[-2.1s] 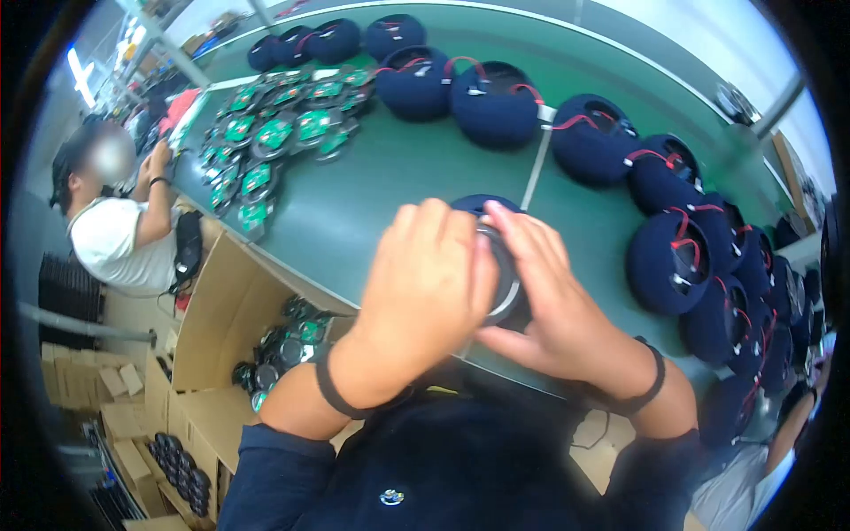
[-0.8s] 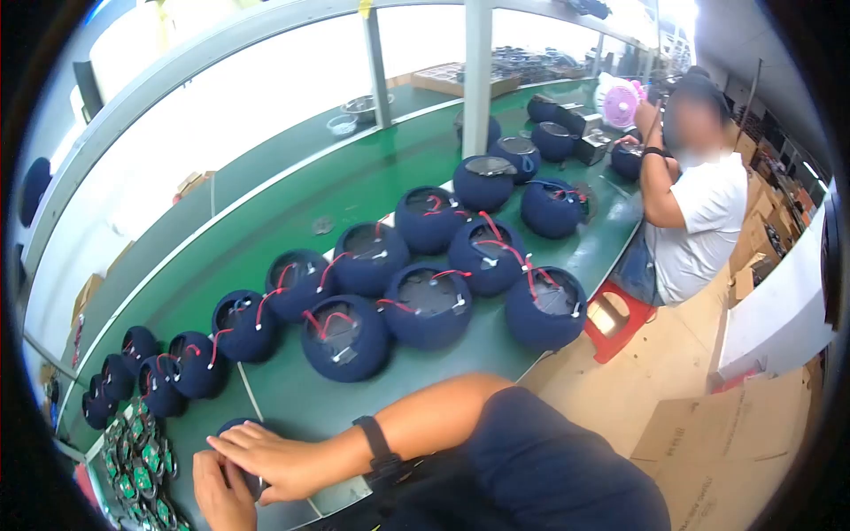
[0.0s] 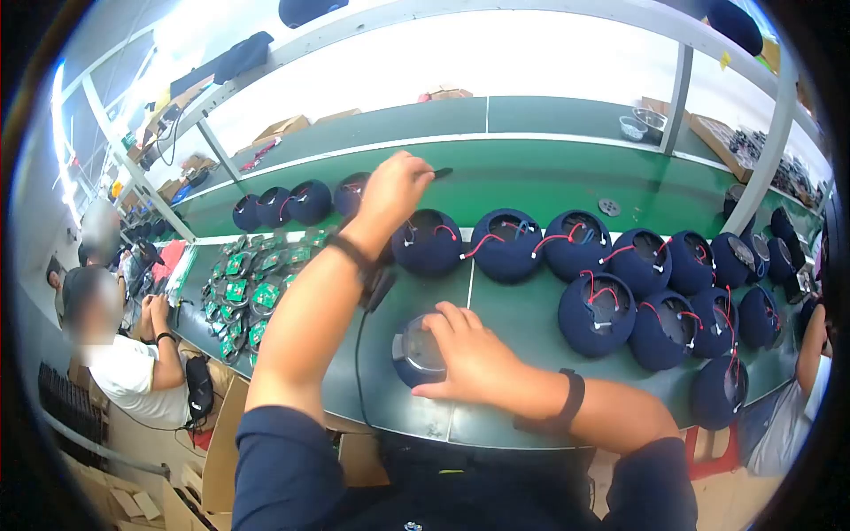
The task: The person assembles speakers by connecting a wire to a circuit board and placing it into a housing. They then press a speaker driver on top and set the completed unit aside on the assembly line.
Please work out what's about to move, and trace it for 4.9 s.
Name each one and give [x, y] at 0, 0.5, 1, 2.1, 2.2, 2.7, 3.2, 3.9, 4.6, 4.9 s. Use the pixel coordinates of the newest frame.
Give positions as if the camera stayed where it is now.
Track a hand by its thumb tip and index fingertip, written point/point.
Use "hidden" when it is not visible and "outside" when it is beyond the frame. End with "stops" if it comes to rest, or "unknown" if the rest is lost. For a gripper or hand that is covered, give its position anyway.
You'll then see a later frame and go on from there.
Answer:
navy round speaker with dark cap: [425, 352] [533, 200] [536, 180] stops
dark round plastic disc: [436, 174] [443, 182] [446, 198] stops
navy round housing with red wires: [352, 195] [352, 195] [376, 193] [456, 331] [466, 343] [509, 318] [517, 315] [530, 300] stops
navy round housing with red wires: [308, 202] [308, 202] [308, 202] [308, 202] [308, 202] [324, 197] [325, 200] [423, 319] [441, 308] [440, 307]
navy round housing with red wires: [274, 206] [274, 206] [274, 206] [274, 206] [274, 206] [274, 206] [274, 206] [274, 206] [298, 203] [291, 199]
left hand: [428, 178]/[425, 173] [437, 186]/[440, 185] [381, 196]/[368, 188] [442, 359]/[442, 324] [455, 371]/[456, 335] [314, 207]/[311, 191] [321, 219]/[315, 202] [408, 359]/[405, 331] [288, 216]/[287, 206] [293, 214]/[282, 204]
right hand: [423, 389]/[428, 321] [524, 218]/[553, 159] [523, 185]/[548, 145] [452, 369]/[425, 288] [468, 376]/[437, 299] [531, 364]/[496, 296] [534, 361]/[515, 299] [430, 362]/[401, 300] [449, 343]/[422, 297] [446, 342]/[420, 294]

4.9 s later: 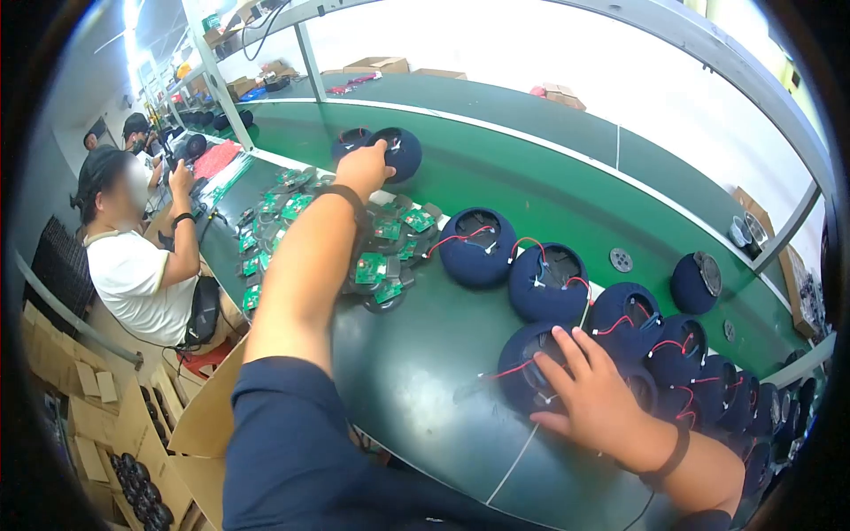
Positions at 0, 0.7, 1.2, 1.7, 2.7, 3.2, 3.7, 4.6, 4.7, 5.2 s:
navy round housing with red wires: [541, 369] [562, 351] [553, 352] stops
navy round housing with red wires: [394, 154] [465, 327] stops
navy round housing with red wires: [351, 146] [351, 146] [355, 152] [366, 152] [433, 415] [522, 492] [512, 473] [502, 465] stops
green circuit board on round plate: [294, 351] [294, 351] [294, 351] [294, 351] [294, 351] [294, 351] [319, 372] [432, 459] [430, 464] [450, 474]
left hand: [391, 172]/[380, 154] [435, 376]/[445, 335] [389, 162]/[372, 146] [379, 167]/[367, 141] [387, 463]/[405, 451] [346, 367]/[327, 347] [325, 388]/[293, 349] [413, 457]/[405, 419] [412, 467]/[394, 420] [444, 486]/[418, 438]
right hand: [541, 419]/[541, 360] [478, 397]/[476, 337] [499, 405]/[485, 337] [503, 413]/[488, 348] outside/[535, 516] [521, 520]/[557, 482] [503, 510]/[580, 448] [532, 491]/[541, 486] [529, 486]/[537, 484] [500, 497]/[496, 490]

